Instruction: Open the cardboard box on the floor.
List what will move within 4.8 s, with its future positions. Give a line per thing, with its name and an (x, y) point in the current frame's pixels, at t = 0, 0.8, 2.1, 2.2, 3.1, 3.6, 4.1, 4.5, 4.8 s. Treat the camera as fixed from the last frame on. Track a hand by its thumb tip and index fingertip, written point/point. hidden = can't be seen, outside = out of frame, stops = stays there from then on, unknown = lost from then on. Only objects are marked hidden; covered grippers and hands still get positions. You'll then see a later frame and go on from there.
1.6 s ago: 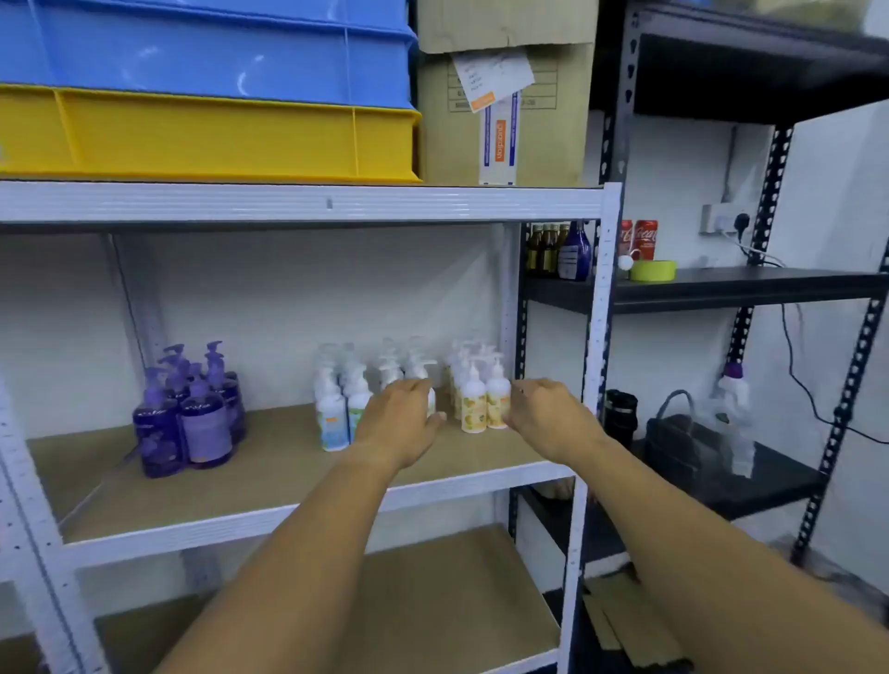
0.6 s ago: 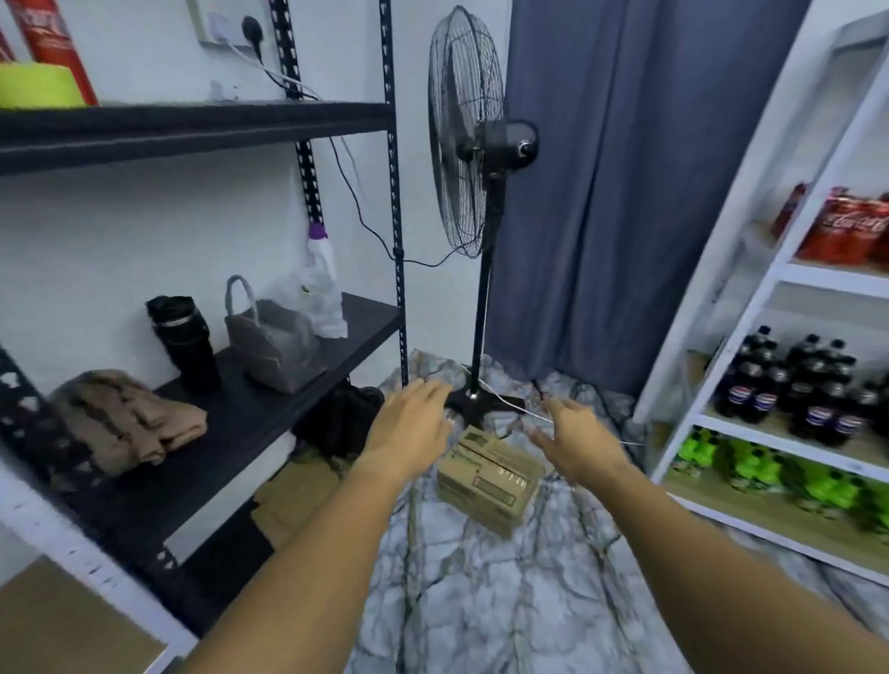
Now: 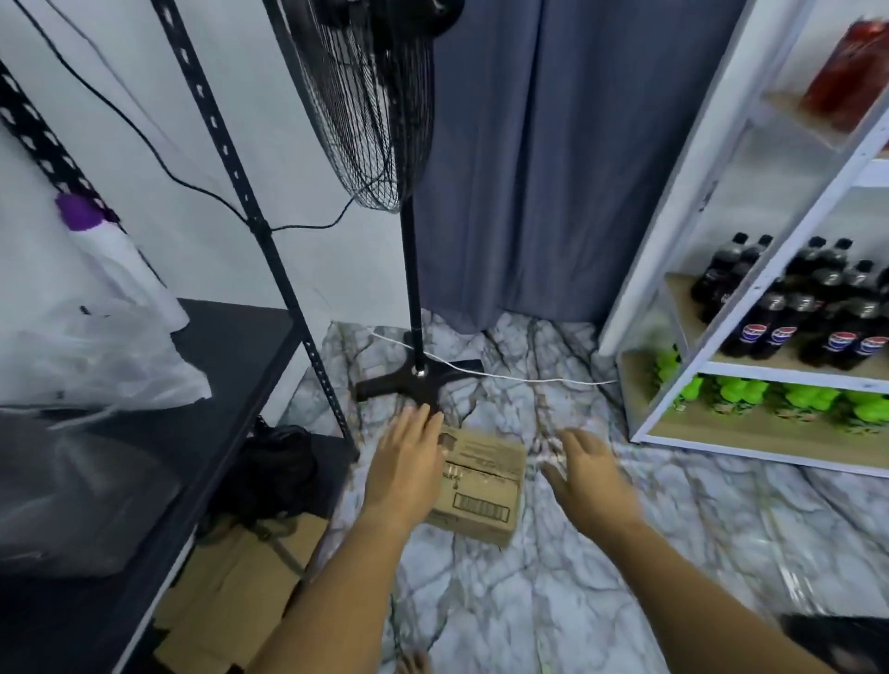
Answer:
left hand: (442, 443)/(435, 404) (438, 460)/(429, 445) (436, 433)/(426, 419) (433, 438)/(423, 425) (415, 531)/(406, 524) (429, 527)/(417, 510) (455, 487)/(457, 461) (418, 461)/(416, 435) (414, 470)/(406, 438)
right hand: (543, 459)/(559, 432) (499, 472)/(512, 456) (507, 452)/(516, 442) (501, 452)/(509, 444) (494, 544)/(505, 539) (491, 547)/(506, 529) (473, 493)/(477, 472) (510, 478)/(522, 454) (522, 491)/(530, 467)

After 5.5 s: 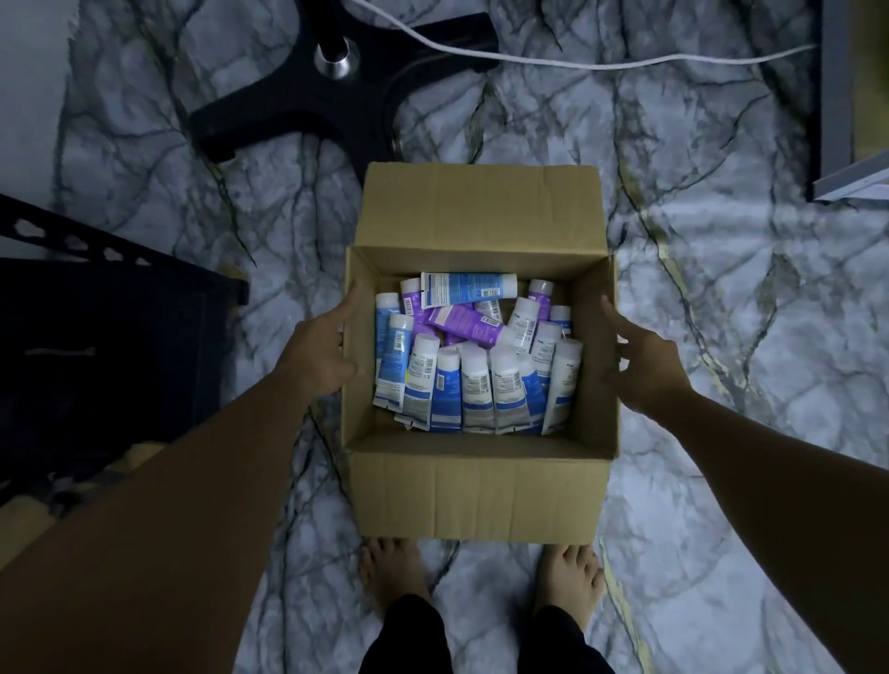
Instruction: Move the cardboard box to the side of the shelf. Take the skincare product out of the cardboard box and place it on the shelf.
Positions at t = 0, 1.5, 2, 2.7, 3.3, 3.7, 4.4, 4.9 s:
brown cardboard box: (479, 354) outside outside outside outside stops
white tube with blue stripes: (476, 388) (476, 388) (476, 388) (476, 388) (476, 388) (410, 670) outside outside
white tube with blue stripes: (508, 389) (508, 389) (508, 389) (508, 389) (508, 389) outside outside hidden
left hand: (355, 364)/(354, 274) outside outside outside outside outside outside unknown
right hand: (610, 373)/(604, 298) outside outside outside outside outside outside unknown

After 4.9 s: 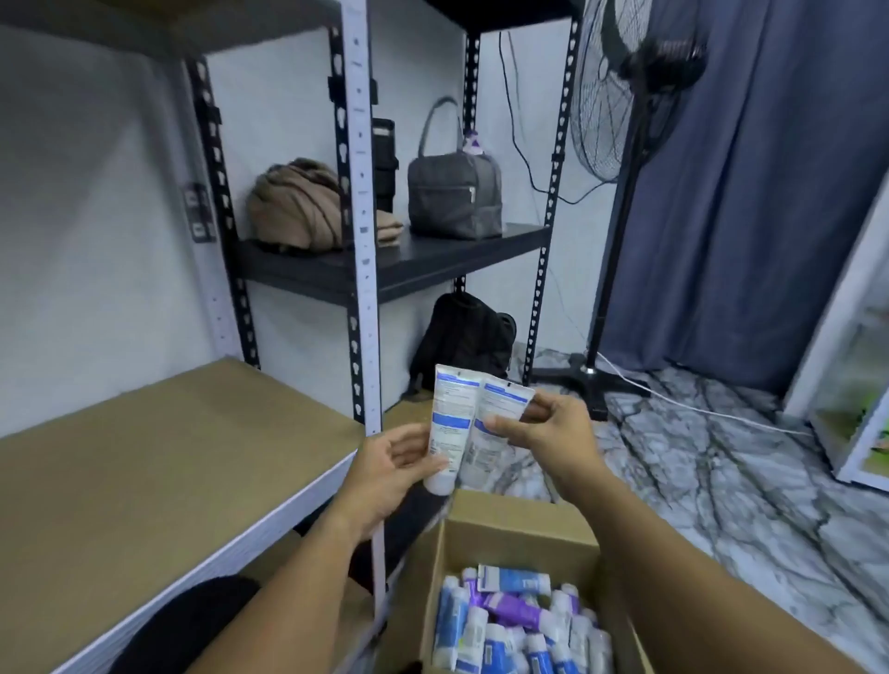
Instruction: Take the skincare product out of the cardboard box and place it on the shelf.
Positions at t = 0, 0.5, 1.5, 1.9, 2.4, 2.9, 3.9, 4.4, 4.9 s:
white tube with blue stripes: (451, 427) (254, 408) (192, 398) (173, 363) (167, 346) stops
white tube with blue stripes: (495, 428) (314, 398) (252, 380) (218, 348) (209, 336) stops
light blue and white tube: (451, 625) (451, 625) (451, 625) (451, 625) (451, 625) (451, 625) (451, 625) (462, 620) (477, 598)
dark blue tube: (496, 652) (496, 652) (496, 652) (496, 652) (496, 652) (496, 652) (496, 652) (503, 659) (542, 604)
left hand: (447, 468)/(441, 431) (260, 443)/(244, 409) (207, 443)/(190, 409) (190, 398)/(168, 370) (183, 379)/(169, 354) (224, 437)/(214, 425) (464, 640)/(457, 632) (485, 655)/(456, 631) (481, 595)/(474, 587)
right hand: (487, 430)/(496, 406) (299, 390)/(309, 363) (246, 427)/(251, 391) (221, 379)/(217, 367) (208, 364)/(213, 352) (266, 429)/(274, 406) (501, 633)/(498, 614) outside/(528, 632) (545, 613)/(550, 618)

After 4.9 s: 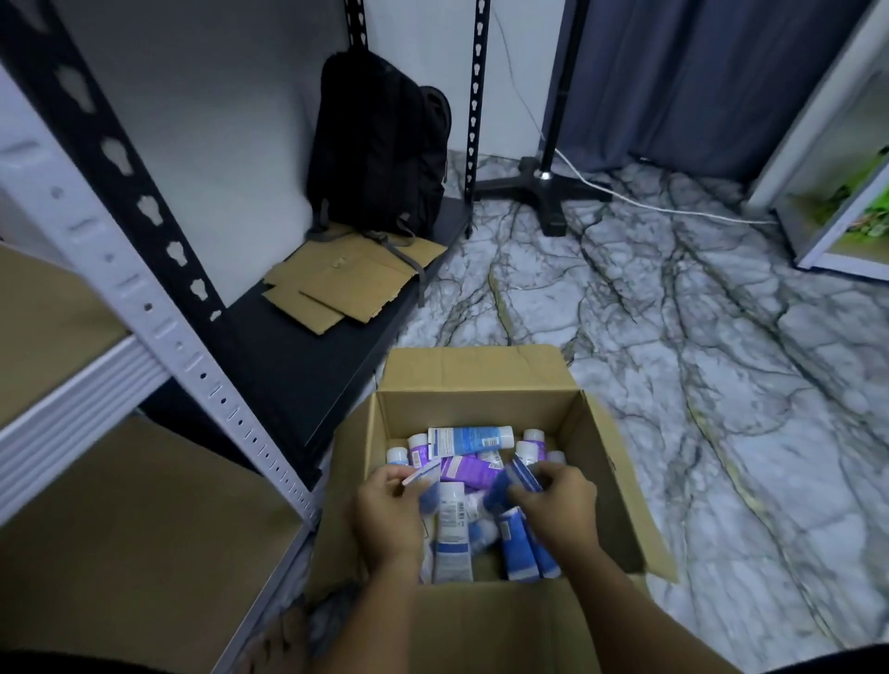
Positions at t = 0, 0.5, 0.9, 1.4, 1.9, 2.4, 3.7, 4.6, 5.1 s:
light blue and white tube: (425, 489) (413, 420) (91, 331) outside outside outside outside stops
dark blue tube: (511, 484) (501, 423) (190, 325) outside outside outside outside stops
left hand: (431, 485)/(419, 479) (411, 385)/(398, 367) outside unknown
right hand: (514, 490)/(521, 496) (491, 415)/(508, 399) (233, 258)/(250, 208) outside outside outside outside (470, 471)/(478, 467) (435, 569)/(475, 516)

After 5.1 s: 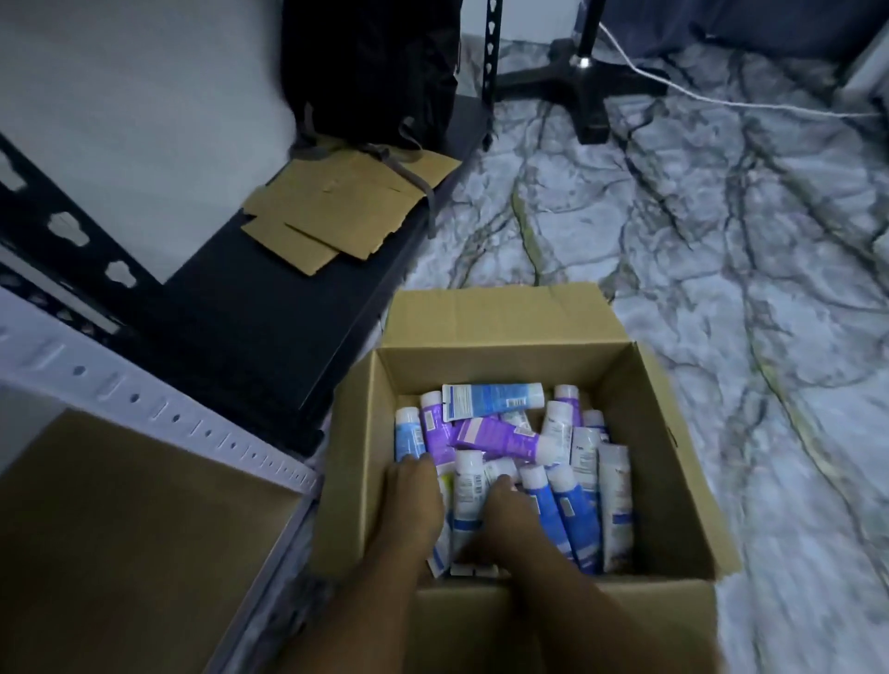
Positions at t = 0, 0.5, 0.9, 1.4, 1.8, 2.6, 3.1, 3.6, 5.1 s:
white and yellow Safi tube: (442, 521) (446, 491) (413, 473) hidden hidden hidden hidden hidden hidden
white tube with blue stripes: (468, 503) (487, 482) (565, 488) (246, 556) hidden hidden hidden hidden hidden
left hand: (436, 490)/(437, 468) (434, 490)/(438, 476) (411, 461)/(414, 438) unknown
right hand: (453, 550)/(498, 486) (510, 522)/(529, 512) (552, 468)/(568, 464) (250, 469)/(284, 436) unknown

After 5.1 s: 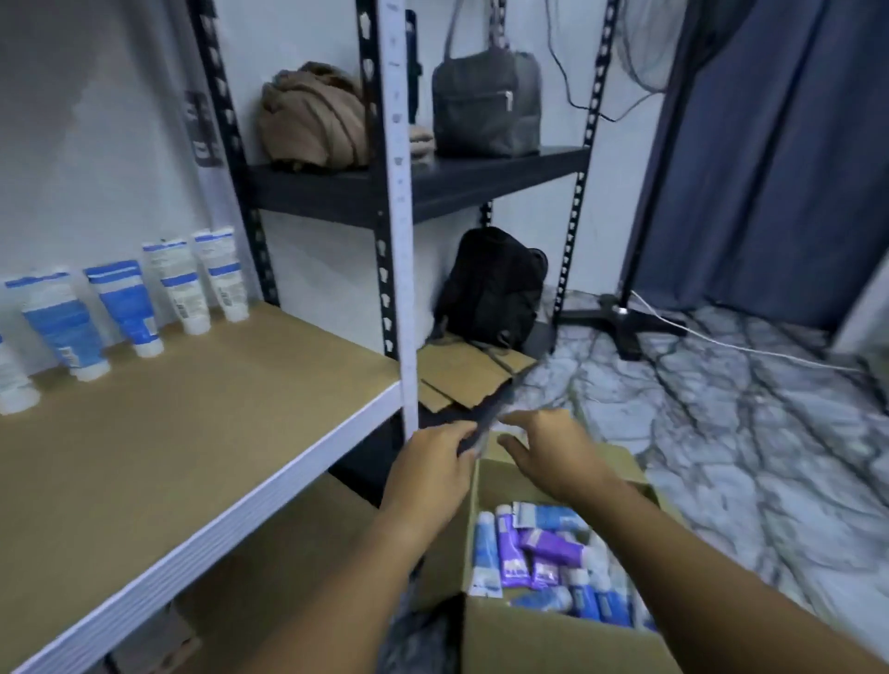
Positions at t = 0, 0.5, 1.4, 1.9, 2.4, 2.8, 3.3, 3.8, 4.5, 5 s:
light blue and white tube: (550, 518) (550, 518) (547, 492) (515, 451) (391, 361) (236, 361) (222, 368) (63, 405) outside outside
purple tube: (556, 548) (556, 548) (570, 536) (583, 458) (465, 355) (331, 336) (306, 348) (196, 366) outside outside
left hand: (475, 445)/(476, 418) (525, 519)/(520, 508) (541, 492)/(535, 488) (514, 427)/(508, 419) (388, 312)/(377, 305) (236, 306)/(223, 293) (255, 393)/(222, 355) (116, 430)/(73, 389) outside outside
right hand: (499, 435)/(495, 417) (590, 537)/(596, 532) (595, 564)/(592, 535) (574, 494)/(594, 475) (438, 395)/(465, 356) (303, 373)/(332, 327) (286, 390)/(311, 345) (173, 415)/(201, 361) outside outside

